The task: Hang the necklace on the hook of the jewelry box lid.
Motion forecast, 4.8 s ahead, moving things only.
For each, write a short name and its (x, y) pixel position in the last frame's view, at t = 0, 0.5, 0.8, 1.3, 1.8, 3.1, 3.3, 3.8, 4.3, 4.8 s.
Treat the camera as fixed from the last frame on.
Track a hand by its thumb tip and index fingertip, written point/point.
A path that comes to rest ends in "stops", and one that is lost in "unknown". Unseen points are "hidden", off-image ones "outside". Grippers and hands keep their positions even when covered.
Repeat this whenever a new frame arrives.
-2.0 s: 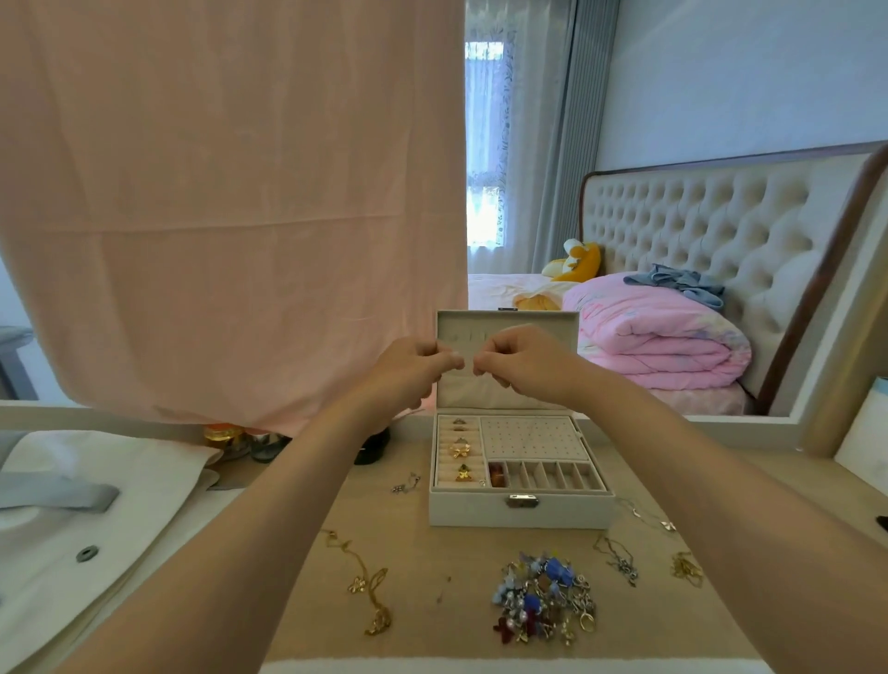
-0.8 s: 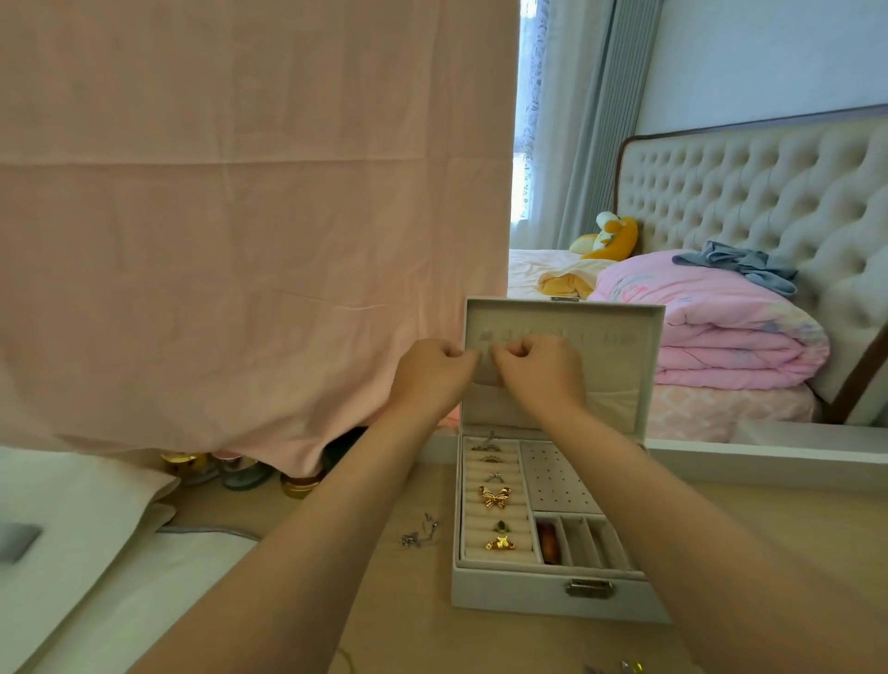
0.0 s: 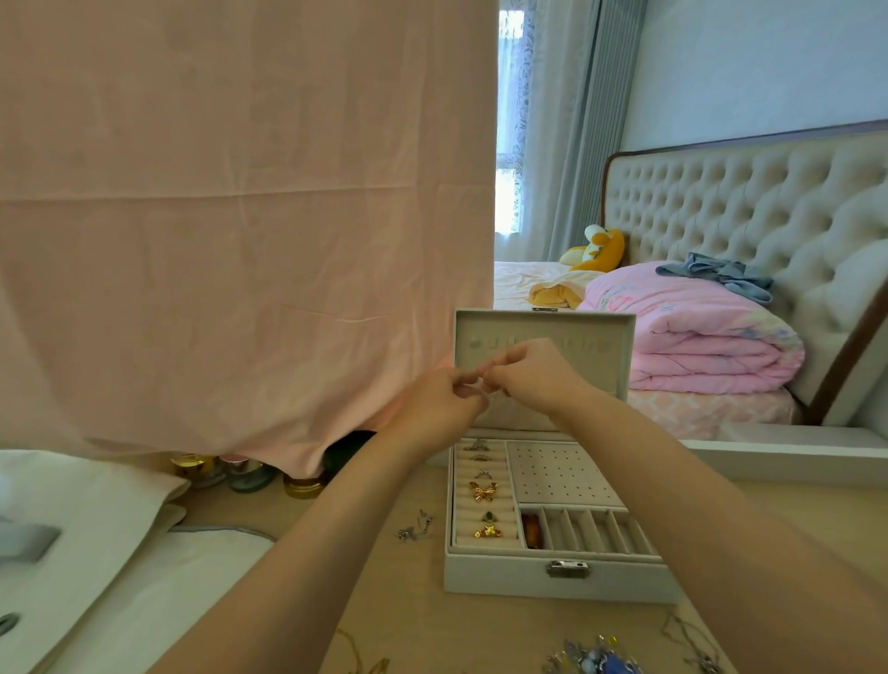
thin silver necklace: (479, 389) (477, 401) (483, 406) (482, 363) (477, 363) stops
silver pendant necklace: (415, 527) (415, 527) (415, 527) (415, 527) (415, 527) (388, 523) (386, 517) (406, 507) (494, 467) (514, 484)
left hand: (487, 392)/(484, 370) (493, 376)/(496, 388) (472, 388)/(488, 377) (488, 422)/(500, 399) (487, 415)/(495, 388) (370, 528)/(383, 513) (368, 527)/(381, 510) (397, 498)/(405, 487) (470, 475)/(477, 483) (496, 500)/(495, 511)
right hand: (486, 380)/(476, 379) (473, 432)/(464, 421) (477, 388)/(479, 408) (511, 336)/(506, 358) (497, 386)/(482, 385) (402, 535)/(395, 529) (395, 529)/(399, 538) (413, 474)/(406, 474) (521, 462)/(513, 460) (559, 480)/(538, 481)

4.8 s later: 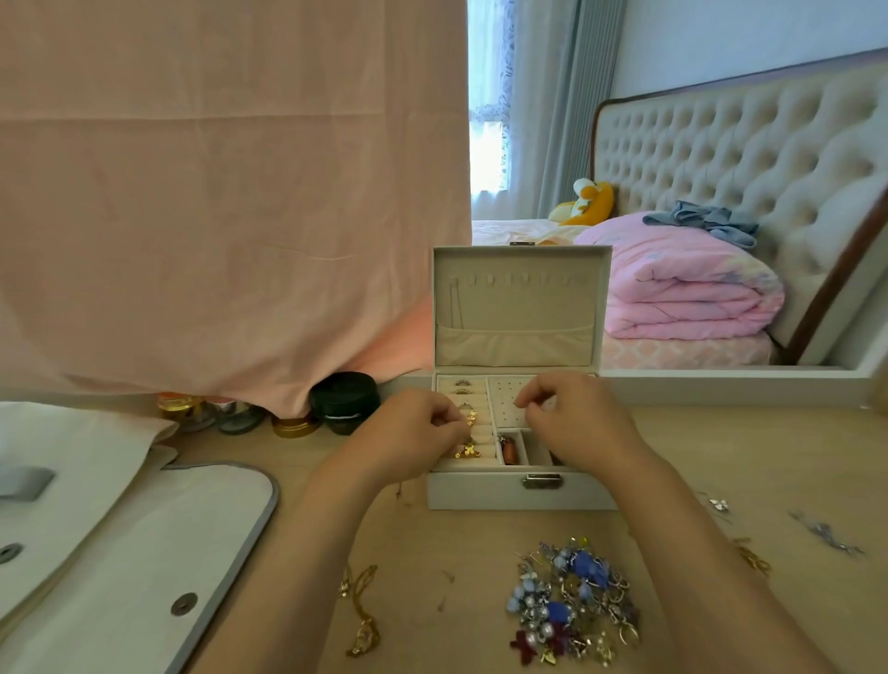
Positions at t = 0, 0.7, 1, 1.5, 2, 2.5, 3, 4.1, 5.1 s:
silver pendant necklace: (493, 413) (499, 399) (500, 407) (498, 397) (486, 384) (492, 392) (489, 293) (467, 319) (482, 316)
left hand: (473, 423)/(472, 433) (453, 402)/(458, 412) (469, 409)/(471, 417) (492, 389)/(500, 384) (427, 340)/(427, 362) (494, 353)/(500, 364) (469, 286)/(464, 301) (455, 291)/(461, 314) (505, 327)/(511, 335)
right hand: (534, 403)/(514, 405) (517, 371)/(516, 382) (538, 366)/(526, 399) (498, 359)/(491, 387) (528, 363)/(523, 390) (512, 360)/(484, 368) (507, 270)/(507, 281) (479, 291)/(483, 308) (490, 314)/(481, 315)

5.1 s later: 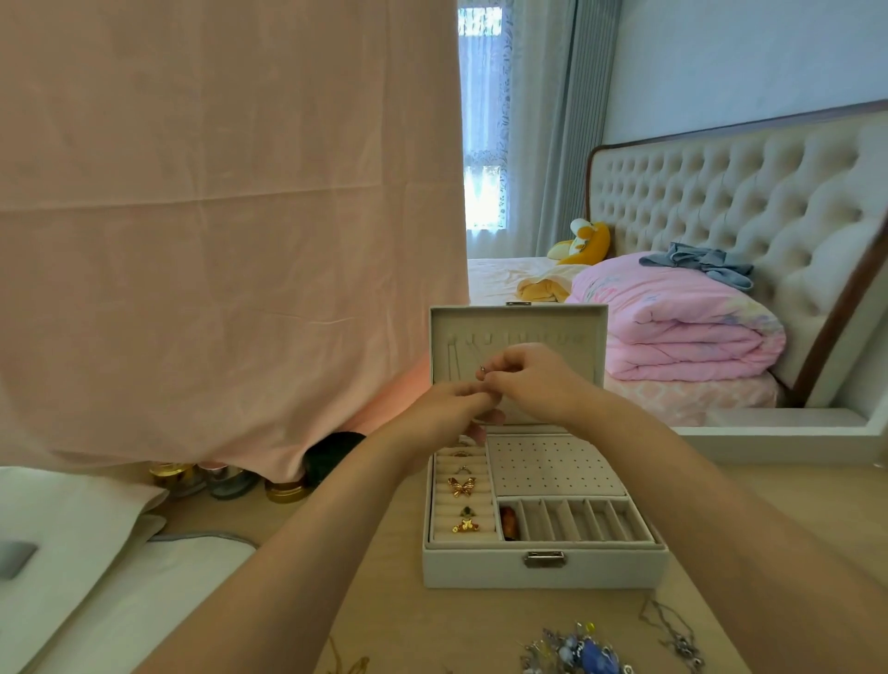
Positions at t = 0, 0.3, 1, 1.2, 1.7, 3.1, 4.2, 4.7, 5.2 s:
silver pendant necklace: (479, 382) (478, 405) (479, 358) (480, 359) (470, 362) stops
gold chain necklace: (359, 666) (359, 666) (359, 666) (359, 666) (359, 666) (390, 634) (431, 559) (470, 471) (502, 446)
left hand: (502, 393)/(508, 399) (477, 411)/(493, 402) (465, 417)/(475, 385) (465, 421)/(475, 388) (468, 407)/(468, 385) (330, 669)/(348, 645) (392, 593)/(393, 598) (443, 514)/(443, 531) (485, 471)/(477, 476)
right hand: (487, 378)/(479, 379) (473, 440)/(455, 418) (496, 327)/(490, 343) (485, 333)/(485, 355) (480, 382)/(471, 381) outside (415, 625)/(407, 628) (485, 492)/(469, 504) (537, 454)/(526, 442)

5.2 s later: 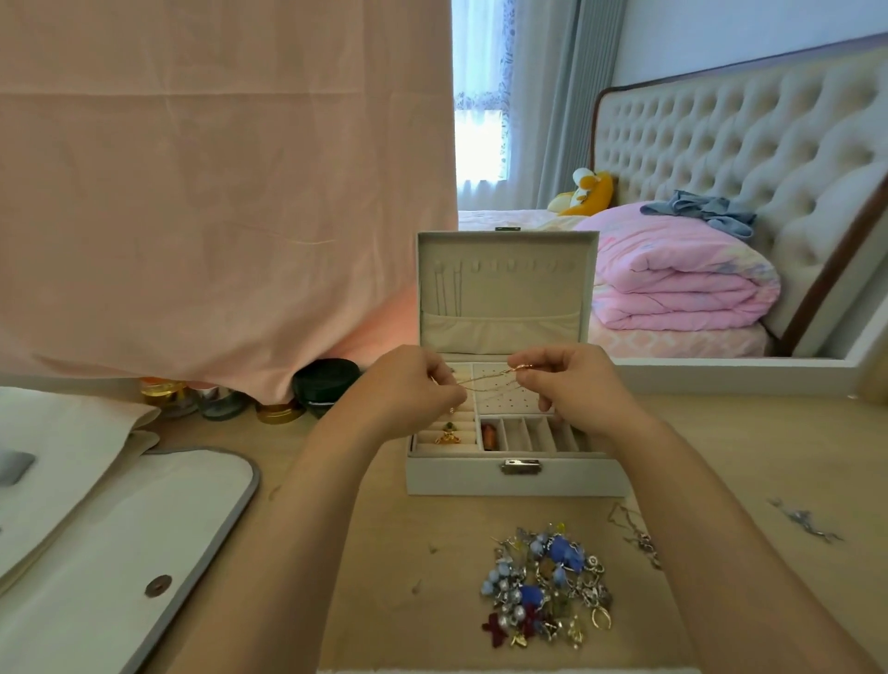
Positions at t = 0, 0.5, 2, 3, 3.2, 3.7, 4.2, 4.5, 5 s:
gold chain necklace: (490, 378) (498, 395) (501, 393) (481, 289) (478, 295) (479, 305) (487, 301) (487, 293) (483, 301)
left hand: (468, 386)/(460, 391) (458, 339)/(469, 347) (504, 337)/(511, 359) (463, 254)/(458, 273) (452, 258)/(448, 280) (465, 285)/(460, 302) (481, 323)/(482, 327) (510, 314)/(511, 308) (494, 329)/(506, 323)
right hand: (520, 372)/(510, 360) (546, 386)/(522, 396) (506, 361)/(479, 331) (487, 246)/(495, 253) (484, 243)/(491, 250) (482, 282)/(490, 304) (483, 292)/(483, 304) (486, 289)/(484, 299) (473, 352)/(469, 349)

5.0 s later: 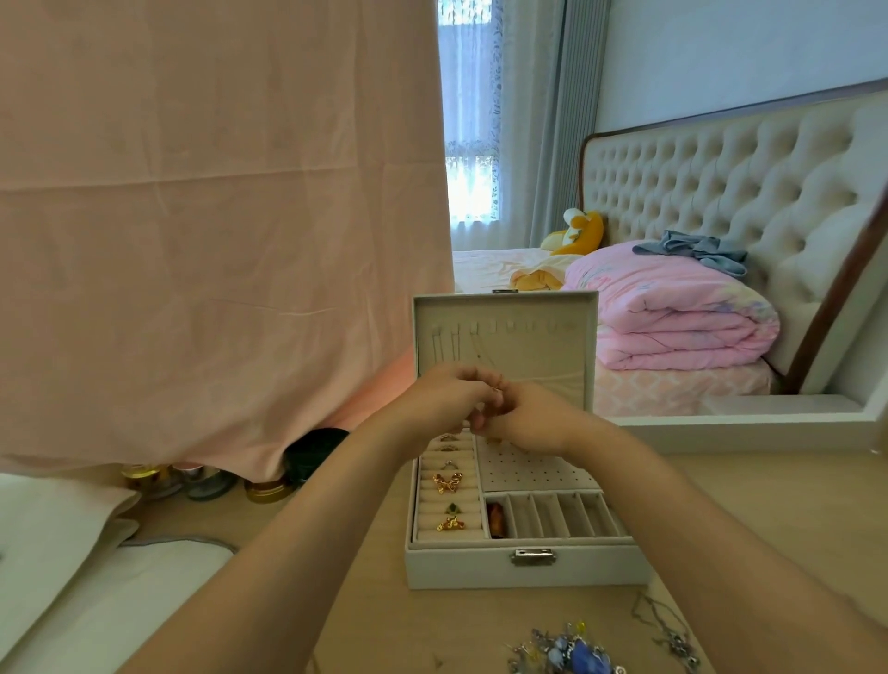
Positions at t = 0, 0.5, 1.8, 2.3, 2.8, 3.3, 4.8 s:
gold chain necklace: (481, 368) (484, 350) (474, 350) stops
gold flower pendant necklace: hidden hidden (272, 670) (293, 672) (292, 671) (332, 625) (558, 531)
left hand: (495, 399)/(507, 392) (463, 393)/(472, 367) (331, 512)/(344, 501) (292, 629)/(312, 594) (306, 610)/(309, 613) (340, 558)/(341, 563) (480, 422)/(504, 450)
right hand: (473, 424)/(469, 421) (494, 329)/(502, 354) (345, 529)/(338, 525) (285, 645)/(300, 633) (305, 602)/(304, 621) (362, 520)/(358, 562) (570, 464)/(562, 488)

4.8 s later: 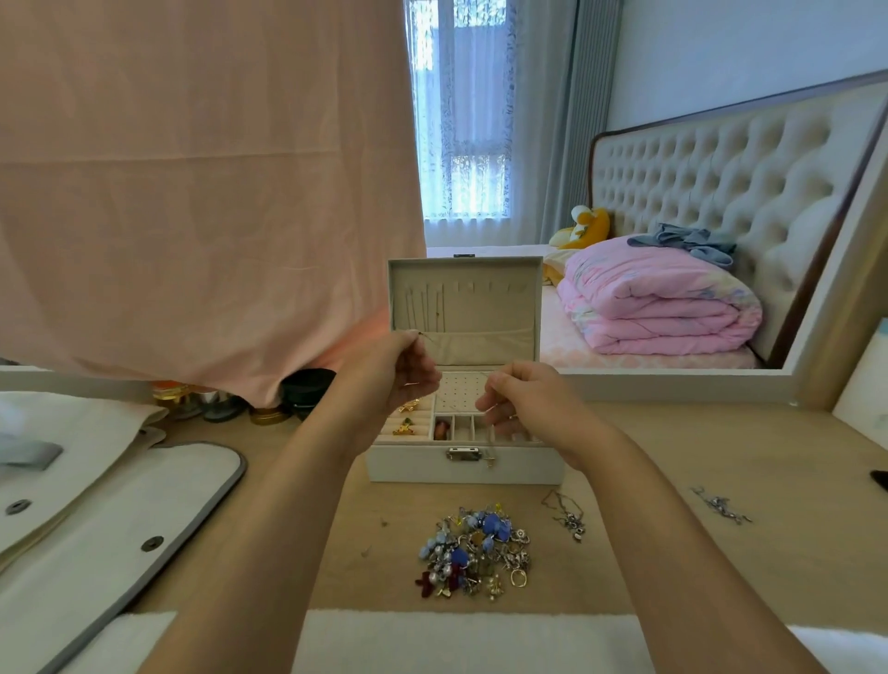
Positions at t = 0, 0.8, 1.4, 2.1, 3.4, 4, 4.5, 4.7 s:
gold flower pendant necklace: (465, 410) (466, 379) (458, 326) (448, 285) (445, 308) stops
left hand: (416, 336)/(429, 353) (461, 360)/(468, 384) (455, 303)/(452, 321) (438, 277)/(428, 301) (452, 324)/(452, 316) (467, 328)/(475, 325) (451, 351)/(467, 335) (449, 348)/(466, 333)
right hand: (492, 377)/(484, 394) (475, 355)/(460, 380) (473, 312)/(474, 326) (463, 267)/(469, 271) (450, 306)/(447, 319) (456, 304)/(450, 312) (442, 356)/(443, 368) (438, 350)/(451, 346)

